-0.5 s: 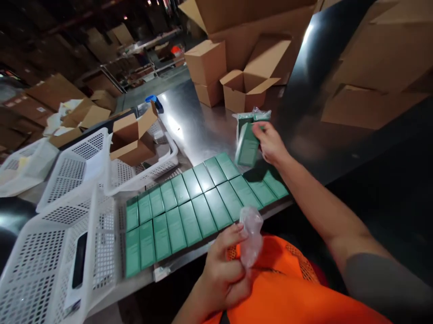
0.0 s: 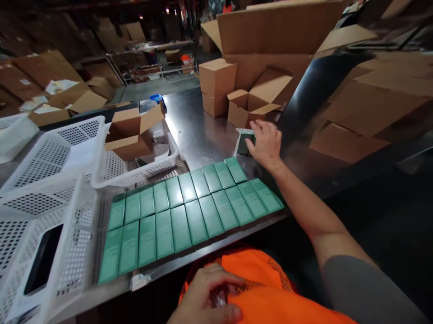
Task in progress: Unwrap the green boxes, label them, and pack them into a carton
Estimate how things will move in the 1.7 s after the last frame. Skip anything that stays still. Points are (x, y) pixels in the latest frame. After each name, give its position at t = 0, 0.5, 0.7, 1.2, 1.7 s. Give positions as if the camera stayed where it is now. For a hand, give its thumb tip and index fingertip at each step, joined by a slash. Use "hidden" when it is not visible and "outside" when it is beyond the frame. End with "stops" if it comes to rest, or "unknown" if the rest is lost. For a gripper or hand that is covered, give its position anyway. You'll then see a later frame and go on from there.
green box: (261, 142) (258, 161) (207, 222) (211, 204) (236, 219)
clear plastic wrapper: (261, 148) (261, 160) (208, 222) (215, 214) hidden
left hand: (240, 313)/(239, 286) (212, 236)/(215, 231) (195, 204)/(196, 202) (211, 215)/(217, 218) unknown
right hand: (247, 142)/(248, 127) (264, 163)/(278, 142) (216, 247)/(217, 207) (224, 239)/(220, 231) (242, 215)/(246, 195)

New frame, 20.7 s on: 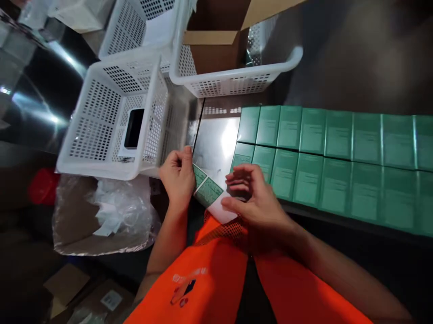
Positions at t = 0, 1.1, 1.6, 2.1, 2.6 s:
sheet of green labels: (211, 194) (218, 182) (228, 194) (221, 200) (225, 229)
green label sticker: (209, 192) (227, 178) (244, 188) (245, 255) (264, 177)
left hand: (188, 148)/(188, 167) (215, 163)/(208, 164) (218, 163)/(212, 167) (205, 147)/(202, 154) (254, 186)/(245, 191)
right hand: (224, 190)/(236, 169) (242, 187)/(230, 188) (247, 191)/(243, 194) (275, 255)/(264, 250) (272, 164)/(273, 165)

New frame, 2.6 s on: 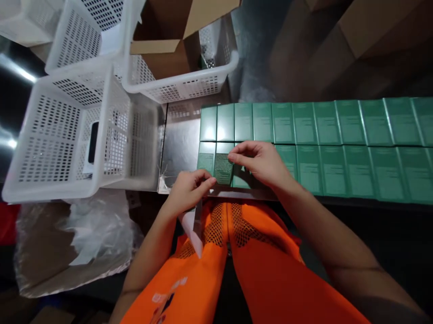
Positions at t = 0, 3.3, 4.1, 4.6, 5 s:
sheet of green labels: (193, 225) (212, 185) (206, 187) (195, 190) (195, 207)
green label sticker: hidden hidden (200, 177) (199, 169) (204, 247)
left hand: (216, 179)/(212, 186) (202, 166)/(200, 163) (201, 179)/(202, 172) (189, 184)/(192, 170) unknown
right hand: (224, 156)/(229, 157) (220, 183)/(229, 152) (206, 176)/(206, 170) (209, 180)/(199, 181) (220, 234)/(220, 244)

